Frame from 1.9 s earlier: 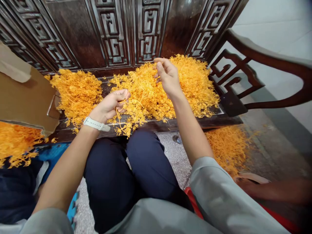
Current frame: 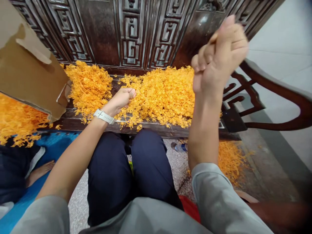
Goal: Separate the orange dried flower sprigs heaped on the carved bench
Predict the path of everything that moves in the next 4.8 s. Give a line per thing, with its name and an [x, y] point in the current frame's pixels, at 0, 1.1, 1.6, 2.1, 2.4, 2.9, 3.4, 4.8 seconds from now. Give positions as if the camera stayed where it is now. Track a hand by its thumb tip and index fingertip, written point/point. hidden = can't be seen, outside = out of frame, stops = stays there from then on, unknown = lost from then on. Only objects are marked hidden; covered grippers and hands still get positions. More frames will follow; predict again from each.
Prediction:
orange dried flower sprig: [131, 105] [134, 70] [139, 79] [132, 80] [146, 61] [130, 85] [126, 67] [141, 96]
left hand: [137, 93]/[132, 98] [131, 84]/[130, 91] [139, 81]/[129, 94] [132, 83]/[126, 93] [143, 81]/[137, 93] [134, 79]/[132, 89] [125, 69]/[121, 82] [141, 83]/[137, 94]

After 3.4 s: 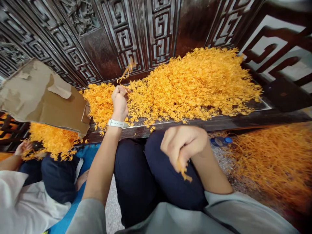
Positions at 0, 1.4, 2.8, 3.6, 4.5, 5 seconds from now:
orange dried flower sprig: [125, 78] [144, 100] hidden [132, 97] [124, 94] [135, 100]
left hand: [124, 80]/[124, 92] [142, 88]/[139, 99] unknown
right hand: [189, 168]/[183, 165] [150, 101]/[152, 97] [165, 110]/[161, 108] [154, 113]/[154, 121] [172, 92]/[162, 95] [166, 97]/[166, 100]

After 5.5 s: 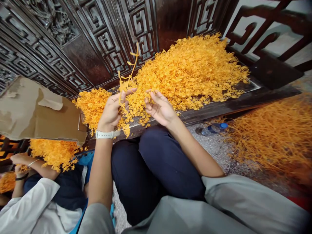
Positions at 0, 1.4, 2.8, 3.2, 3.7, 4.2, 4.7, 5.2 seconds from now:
orange dried flower sprig: hidden [105, 94] [126, 94] [116, 89] [126, 94] [114, 95] [121, 91] [113, 95]

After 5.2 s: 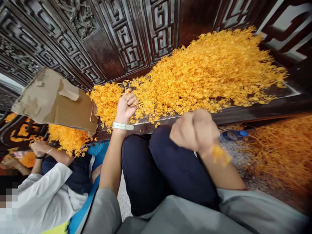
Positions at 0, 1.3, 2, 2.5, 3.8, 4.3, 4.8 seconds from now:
orange dried flower sprig: [127, 90] [126, 100] [132, 85] [121, 88] [144, 116] hidden hidden
left hand: [132, 94]/[128, 88] [124, 94]/[122, 89] [141, 95]/[138, 93] [127, 96]/[121, 95] [141, 103]/[142, 108] [132, 100]/[136, 102] unknown
right hand: [206, 137]/[178, 134] [172, 86]/[168, 91] [167, 81]/[156, 90] [200, 78]/[194, 89] [151, 108]/[148, 104] [272, 88]/[228, 62] [131, 123]/[128, 119]

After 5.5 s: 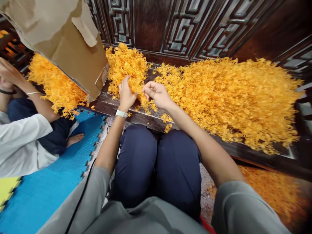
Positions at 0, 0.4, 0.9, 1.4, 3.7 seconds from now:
orange dried flower sprig: [145, 99] [181, 67] [304, 26] [260, 106] [170, 98]
left hand: [141, 92]/[131, 78] [132, 90]/[128, 80] [134, 88]/[120, 71] [228, 111]/[195, 112] [186, 81]/[178, 89]
right hand: [143, 86]/[146, 92] [182, 46]/[177, 53] outside [269, 86]/[257, 87] [278, 102]/[249, 102]

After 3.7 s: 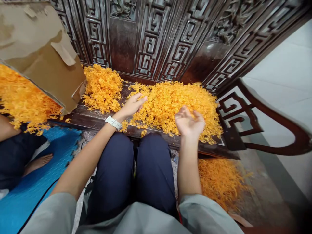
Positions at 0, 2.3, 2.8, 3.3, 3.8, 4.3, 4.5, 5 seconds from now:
orange dried flower sprig: [140, 107] [142, 104] [152, 112] [142, 105] [154, 107] [135, 108] [137, 106] [146, 107]
left hand: [149, 95]/[145, 101] [152, 91]/[145, 98] [160, 104]/[151, 107] [148, 87]/[146, 95] [161, 89]/[157, 96] [140, 85]/[138, 94] [140, 82]/[145, 90] [155, 93]/[153, 92]
right hand: [195, 107]/[185, 108] [186, 105]/[182, 106] [162, 114]/[162, 123] [177, 106]/[184, 99] [165, 106]/[162, 113] unknown

